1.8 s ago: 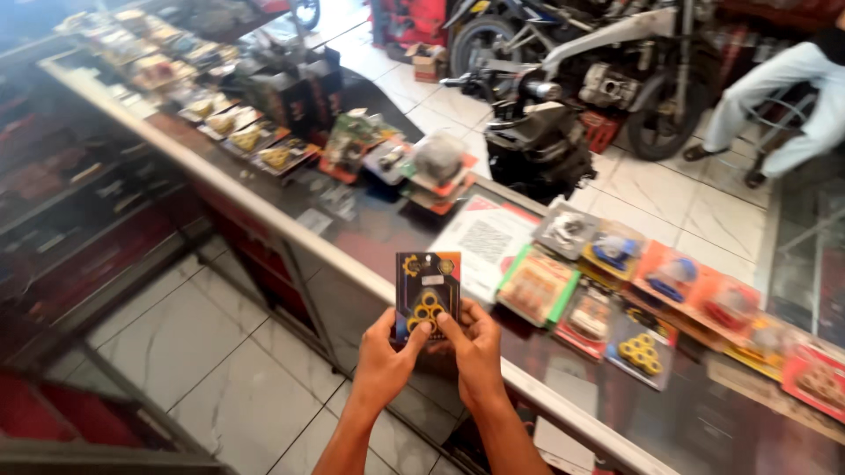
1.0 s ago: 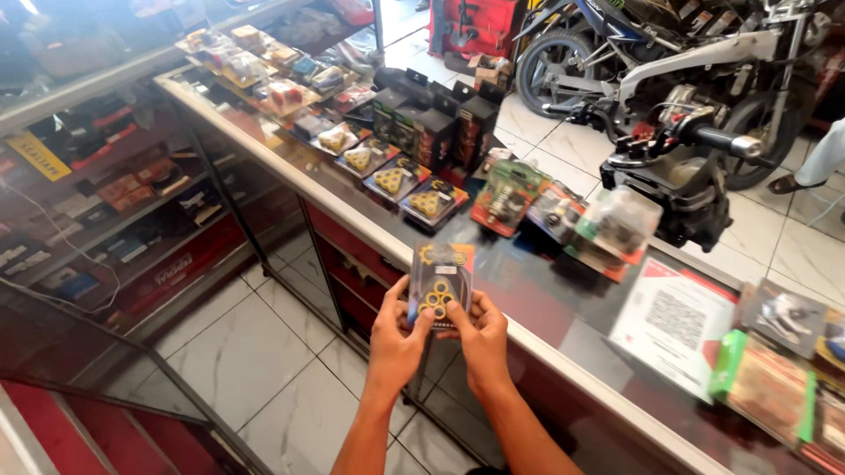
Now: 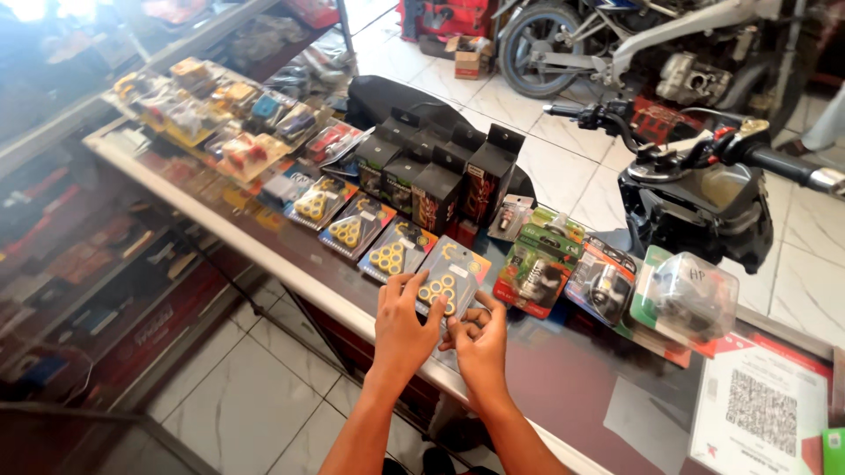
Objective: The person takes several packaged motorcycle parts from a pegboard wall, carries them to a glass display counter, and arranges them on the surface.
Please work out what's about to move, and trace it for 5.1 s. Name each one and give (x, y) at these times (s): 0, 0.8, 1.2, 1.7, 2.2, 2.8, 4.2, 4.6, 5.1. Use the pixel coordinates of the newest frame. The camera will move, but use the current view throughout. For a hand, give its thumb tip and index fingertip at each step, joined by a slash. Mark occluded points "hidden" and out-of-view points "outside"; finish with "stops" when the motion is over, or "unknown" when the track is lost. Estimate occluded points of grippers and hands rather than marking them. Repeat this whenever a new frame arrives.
blister pack of yellow roller weights: (445, 280) (441, 282) (429, 278) (416, 293) (416, 293) hidden hidden hidden hidden
left hand: (444, 300)/(425, 273) (448, 313)/(432, 280) (438, 320)/(426, 284) (476, 396)/(481, 377) outside outside unknown
right hand: (450, 319)/(473, 294) (454, 325)/(484, 305) (451, 331)/(491, 315) (489, 404)/(512, 387) outside outside unknown

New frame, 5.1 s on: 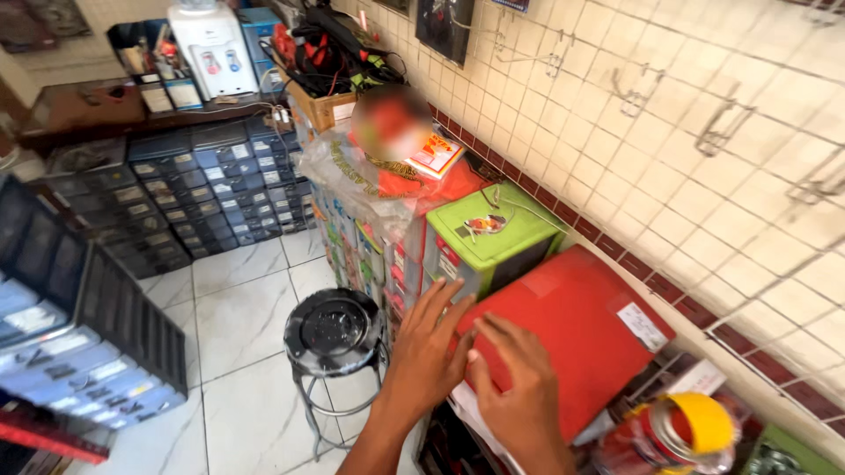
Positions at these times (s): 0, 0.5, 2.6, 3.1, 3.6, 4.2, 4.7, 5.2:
blister pack of red roller weights: (510, 3) (510, 3) outside outside outside (363, 111) (315, 235) (271, 339)
left hand: (470, 341)/(469, 299) (403, 154)/(404, 124) unknown
right hand: (471, 352)/(478, 317) (431, 133)/(435, 112) outside outside outside (346, 104)/(356, 93) (314, 233)/(317, 227) (283, 340)/(284, 335)

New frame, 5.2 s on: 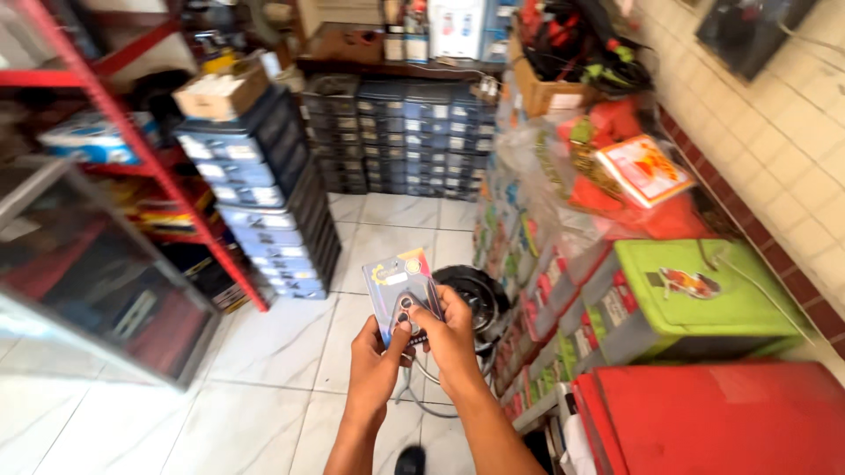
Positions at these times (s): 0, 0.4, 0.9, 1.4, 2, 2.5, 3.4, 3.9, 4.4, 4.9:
blister pack of red roller weights: (403, 297) (339, 374) outside hidden hidden hidden hidden hidden hidden hidden
left hand: (408, 322)/(409, 319) (352, 393)/(353, 386) outside unknown
right hand: (414, 305)/(416, 300) (356, 375)/(356, 363) outside outside unknown

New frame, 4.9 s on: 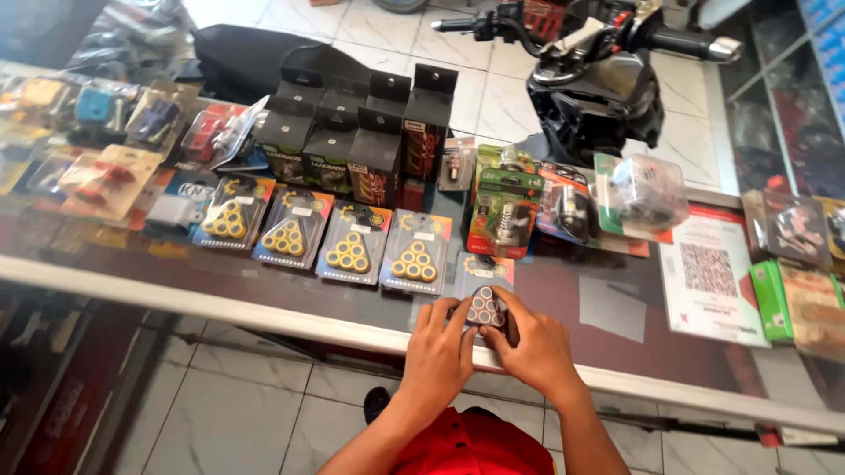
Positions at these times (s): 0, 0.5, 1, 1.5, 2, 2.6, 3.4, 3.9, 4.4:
blister pack of red roller weights: (483, 294) (471, 297) (471, 299) (452, 293) hidden hidden hidden hidden hidden
left hand: (472, 332)/(469, 299) (459, 334)/(459, 303) (454, 333)/(452, 312) (556, 363)/(567, 340) outside outside outside unknown
right hand: (482, 332)/(494, 290) (472, 331)/(490, 295) (467, 330)/(486, 302) (572, 358)/(583, 339) outside outside unknown

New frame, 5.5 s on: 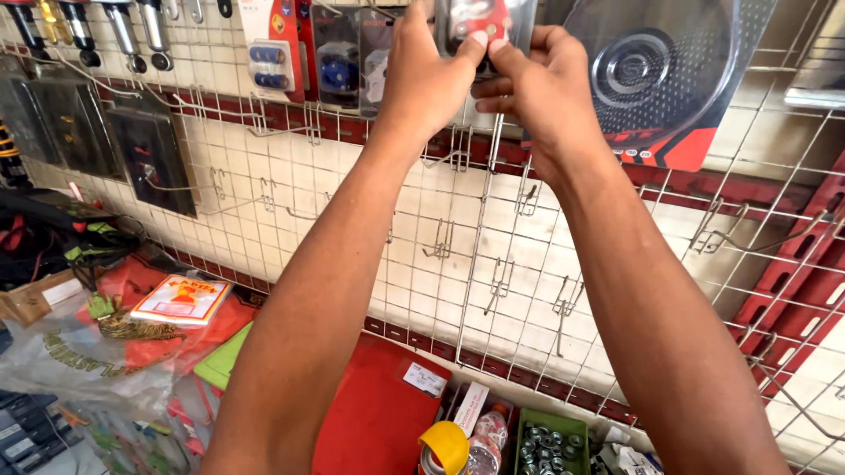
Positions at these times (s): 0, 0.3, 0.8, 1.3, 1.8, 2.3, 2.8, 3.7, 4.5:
gray blister pack with red metal part: (485, 20) (478, 19) (474, 27) (405, 143) (307, 342) outside hidden hidden hidden
left hand: (477, 37)/(437, 2) (475, 23)/outside (478, 6)/(471, 19) (416, 182)/(398, 141) (334, 377)/(301, 338) outside unknown
right hand: (496, 40)/(503, 39) (496, 24)/(501, 22) (497, 8)/(486, 7) (432, 182)/(428, 172) (344, 368)/(335, 354) outside unknown

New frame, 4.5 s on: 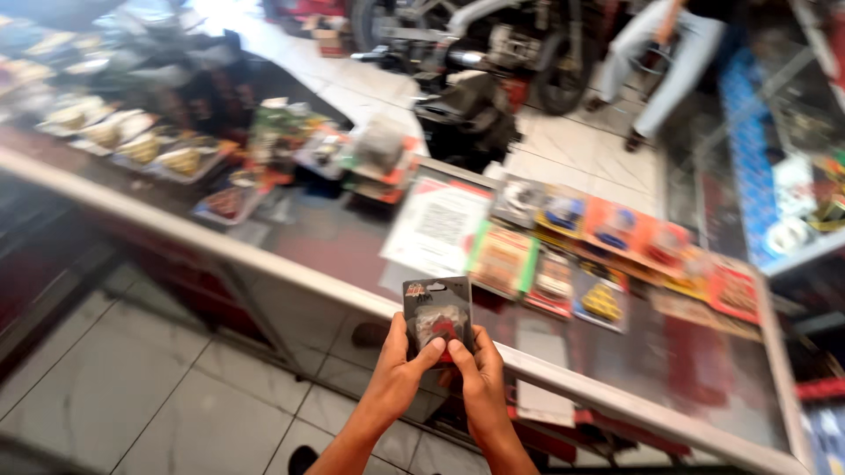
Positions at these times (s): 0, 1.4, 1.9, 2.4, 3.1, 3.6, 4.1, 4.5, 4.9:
gray blister pack with red metal part: (438, 321) (46, 294) outside outside outside outside outside stops
left hand: (439, 340)/(431, 322) (24, 304)/(39, 299) outside outside outside outside outside outside outside
right hand: (454, 341)/(449, 331) (71, 299)/(78, 300) outside/(6, 254) outside outside outside outside outside outside

